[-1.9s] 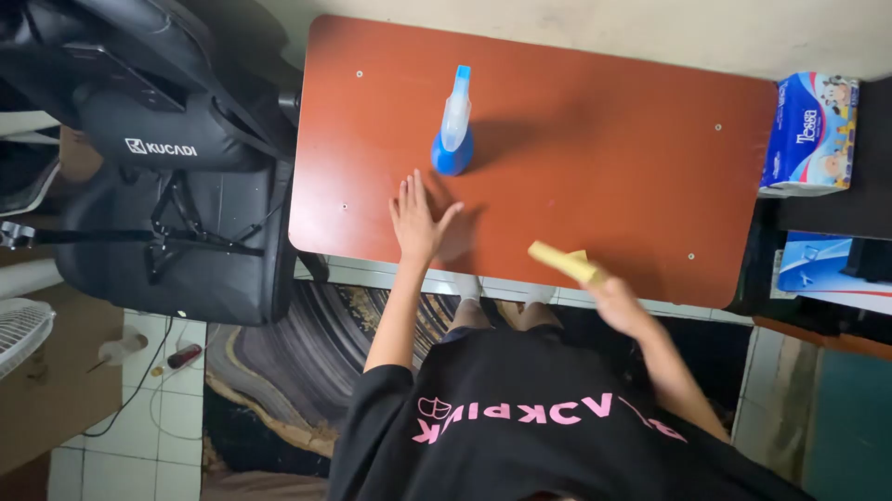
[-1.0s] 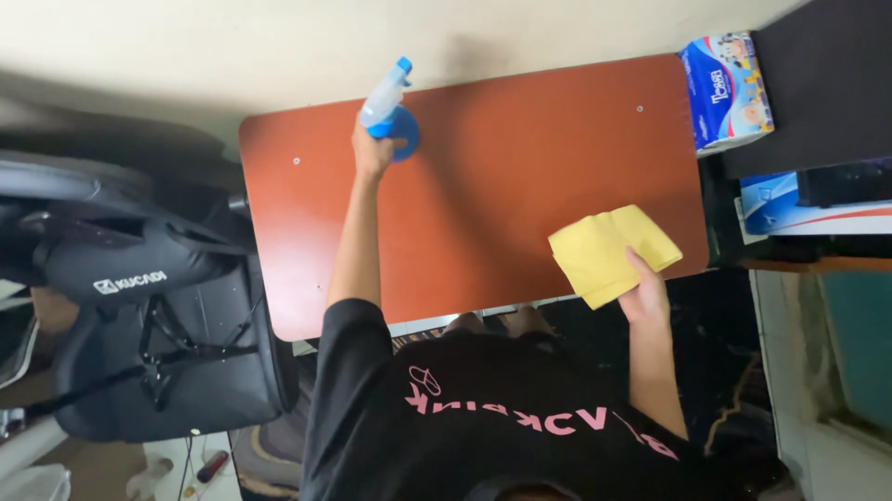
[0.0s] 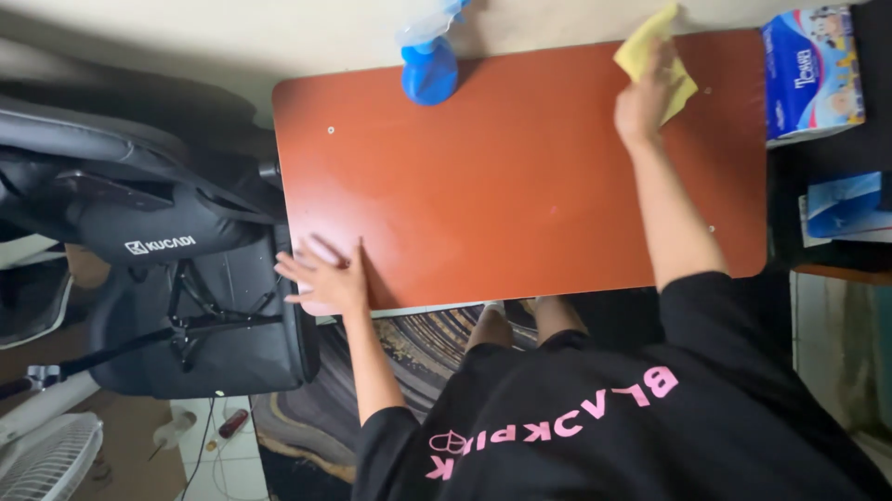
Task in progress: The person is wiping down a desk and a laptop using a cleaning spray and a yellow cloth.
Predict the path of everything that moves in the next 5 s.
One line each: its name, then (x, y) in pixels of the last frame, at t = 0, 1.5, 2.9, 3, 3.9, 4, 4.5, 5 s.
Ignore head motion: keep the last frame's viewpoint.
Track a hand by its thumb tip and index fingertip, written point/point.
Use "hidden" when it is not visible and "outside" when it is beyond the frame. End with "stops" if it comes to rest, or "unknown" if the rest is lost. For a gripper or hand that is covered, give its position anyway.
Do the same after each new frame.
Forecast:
yellow cloth: (658, 61) (389, 244) (591, 118) (544, 113) (387, 217) (308, 140) (288, 224) (286, 230)
left hand: (365, 241)/(303, 237) (323, 257)/(301, 247) (290, 282)/(302, 274) (291, 277)/(307, 275) (284, 274)/(308, 282) (285, 278)/(310, 288) (289, 285)/(302, 286) (286, 287)/(303, 287)
right hand: (648, 76)/(664, 28) (390, 272)/(363, 256) (608, 120)/(590, 103) (554, 120)/(541, 111) (406, 208)/(394, 199) (345, 145)/(313, 132) (295, 260)/(283, 258) (291, 250)/(281, 261)

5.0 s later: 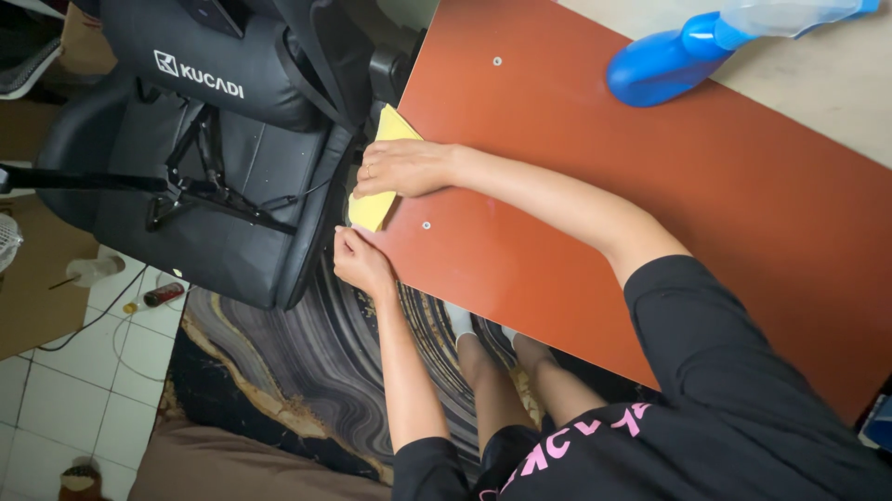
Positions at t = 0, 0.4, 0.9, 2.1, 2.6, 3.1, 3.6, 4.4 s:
yellow cloth: (386, 164) (381, 162) (399, 32) (369, 140) (365, 157) (378, 151) (389, 145) (360, 202)
left hand: (340, 225)/(356, 233) (339, 225)/(357, 237) (335, 230)/(352, 239) (332, 228)/(345, 231) (337, 227)/(342, 225) (333, 231)/(353, 239) (314, 251)/(318, 237) (244, 292)/(249, 270)
right hand: (379, 190)/(360, 196) (379, 188)/(356, 192) (423, 27)/(404, 16) (365, 173)/(359, 168) (357, 183)/(347, 176) unknown

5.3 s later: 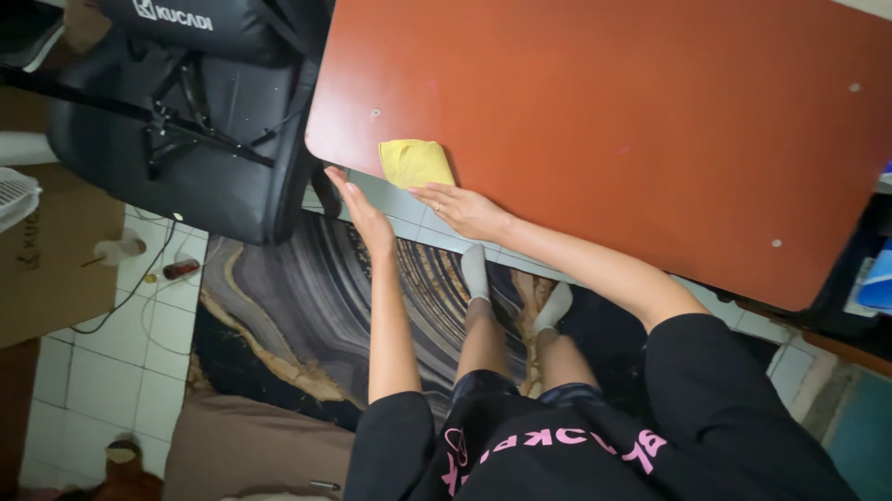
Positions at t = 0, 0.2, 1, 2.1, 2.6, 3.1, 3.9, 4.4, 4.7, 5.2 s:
yellow cloth: (415, 164) (447, 170) (559, 187) (682, 255) (375, 99) (377, 127) (469, 167) (545, 197) (598, 217) (708, 261)
left hand: (349, 184)/(329, 167) (392, 199)/(374, 190) (561, 203)/(560, 208) (653, 254)/(662, 257) (362, 156)/(336, 151) (354, 140)/(357, 148) (447, 180)/(450, 172) (516, 207)/(515, 195) (563, 224)/(557, 214) (668, 262)/(667, 251)
right hand: (442, 214)/(423, 191) (471, 218)/(452, 197) (582, 241)/(571, 218) (687, 292)/(665, 275) (406, 124)/(376, 119) (401, 170)/(372, 145) (497, 212)/(476, 190) (572, 242)/(553, 221) (626, 261)/(613, 242) (735, 304)/(724, 289)

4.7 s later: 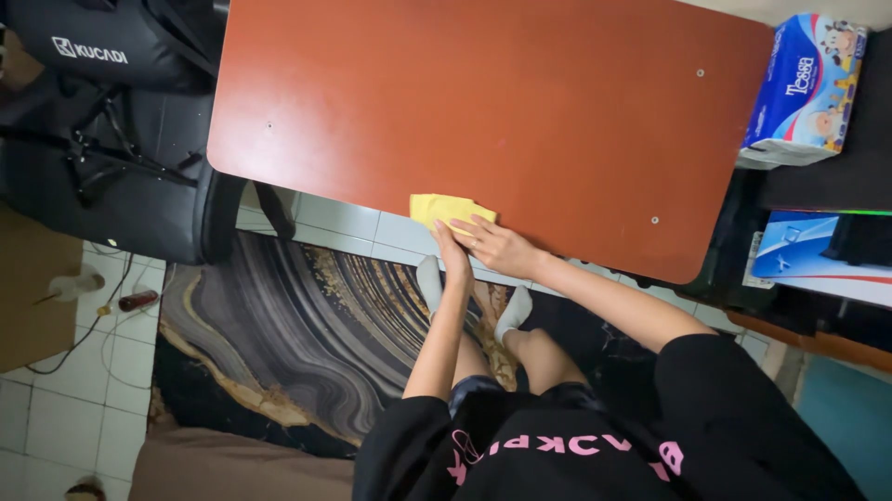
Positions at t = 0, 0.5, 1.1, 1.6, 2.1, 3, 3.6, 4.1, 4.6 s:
yellow cloth: (450, 214) (550, 245) (658, 294) (410, 210) (259, 151) (408, 204) (577, 261) (751, 332) (787, 209)
left hand: (432, 223)/(438, 214) (531, 250)/(539, 240) (629, 289)/(628, 287) (407, 223)/(399, 202) (256, 177)/(236, 168) (404, 226)/(411, 212) (556, 270)/(556, 265) (633, 286)/(634, 266) (623, 281)/(664, 231)
right hand: (480, 252)/(468, 236) (577, 282)/(568, 270) (684, 327)/(651, 316) (451, 218)/(402, 206) (280, 188)/(251, 175) (428, 242)/(418, 232) (591, 297)/(571, 281) (777, 356)/(787, 329) (779, 207)/(805, 206)

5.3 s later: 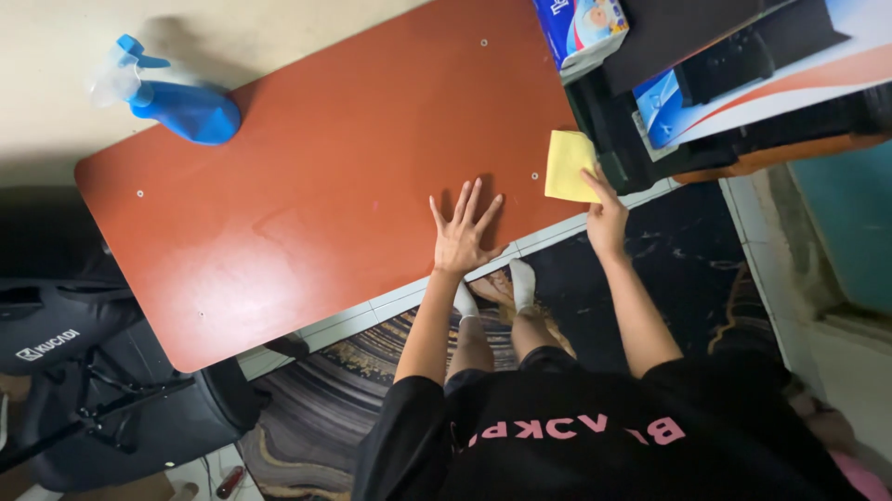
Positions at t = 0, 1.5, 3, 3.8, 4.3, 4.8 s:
blue spray bottle: (178, 107) (178, 107) (178, 107) (178, 107) (178, 107) (181, 128)
yellow cloth: (571, 166) (465, 105) (346, 295) (352, 245) stops
left hand: (508, 249)/(501, 195) (314, 327)/(253, 312) (312, 327)/(251, 310) (254, 279)/(219, 276) (219, 153)/(146, 134) (203, 129)/(160, 119)
right hand: (598, 204)/(582, 170) (458, 132)/(445, 87) (356, 319)/(320, 312) (347, 298)/(332, 262) (439, 215)/(437, 199) (473, 200)/(476, 186)

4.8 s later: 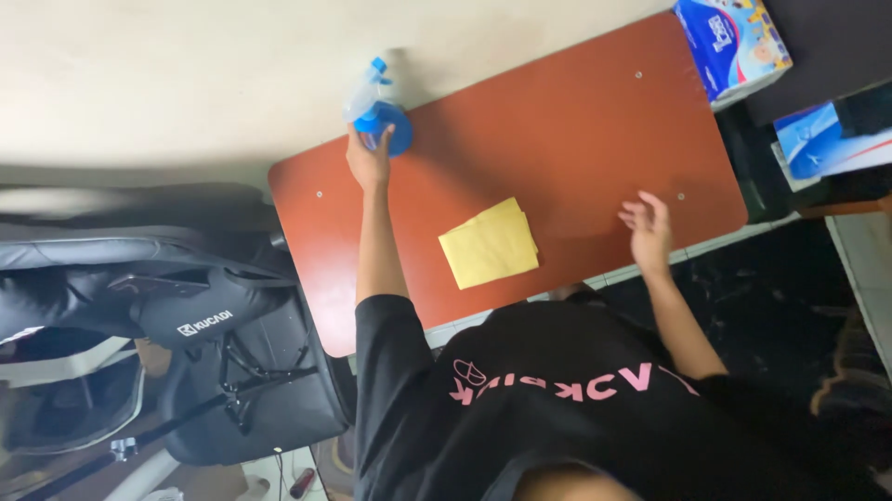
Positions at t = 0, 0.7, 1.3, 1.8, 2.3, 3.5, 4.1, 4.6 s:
blue spray bottle: (381, 122) (396, 241) (437, 233) stops
black binder with pink pages: (833, 49) (833, 49) outside outside outside outside (683, 38) (647, 42)
left hand: (393, 125)/(356, 114) (406, 241)/(376, 238) (457, 273)/(412, 289) (712, 104)/(703, 61) outside (745, 10)/(712, 18) (499, 122)/(527, 102) (487, 120)/(514, 106)
right hand: (639, 205)/(640, 192) (802, 130)/(850, 122) (875, 56)/outside (882, 50)/outside outside unknown

